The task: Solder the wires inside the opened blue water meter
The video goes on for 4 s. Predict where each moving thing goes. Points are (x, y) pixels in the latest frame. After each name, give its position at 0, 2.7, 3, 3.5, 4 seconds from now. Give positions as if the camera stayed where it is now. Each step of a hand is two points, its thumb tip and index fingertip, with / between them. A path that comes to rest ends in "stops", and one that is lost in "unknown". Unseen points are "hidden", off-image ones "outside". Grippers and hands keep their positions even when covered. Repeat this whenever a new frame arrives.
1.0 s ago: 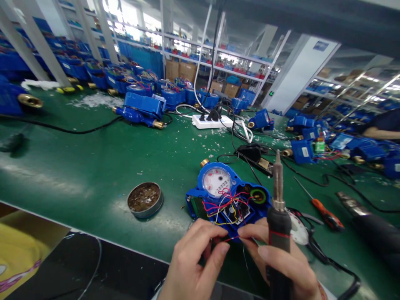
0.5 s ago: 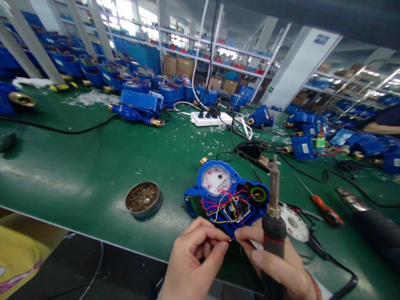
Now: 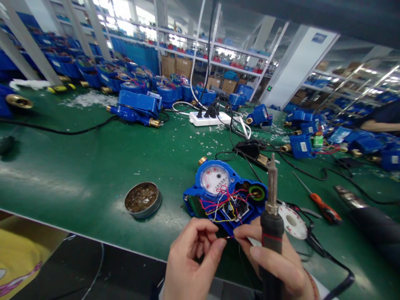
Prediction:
soldering iron with black handle: (272, 224) (312, 138) stops
left hand: (217, 237)/(218, 235) (190, 227)/(209, 219) (198, 227)/(212, 228) (221, 233)/(220, 240) (234, 243)/(219, 248)
right hand: (254, 238)/(241, 243) (286, 203)/(276, 196) (267, 236)/(237, 225) (257, 227)/(240, 226) (268, 239)/(243, 232)

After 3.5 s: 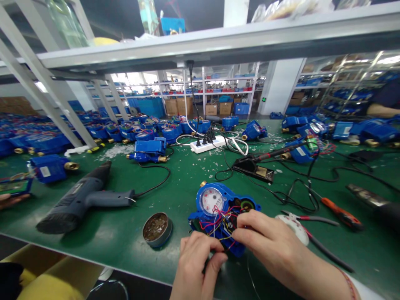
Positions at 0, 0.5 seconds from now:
left hand: (221, 249)/(221, 256) (230, 256)/(223, 266)
right hand: (244, 238)/(235, 241) (250, 245)/(238, 245)

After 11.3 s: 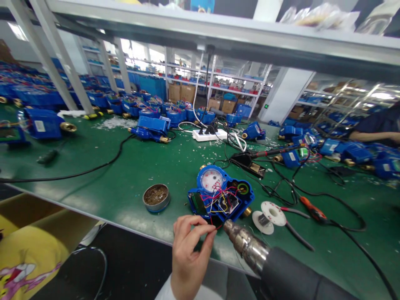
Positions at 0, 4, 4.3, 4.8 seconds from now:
red-handled wire cutters: (294, 220) (301, 218) (232, 155) (175, 161)
left hand: (208, 229)/(214, 231) (217, 225)/(225, 211) unknown

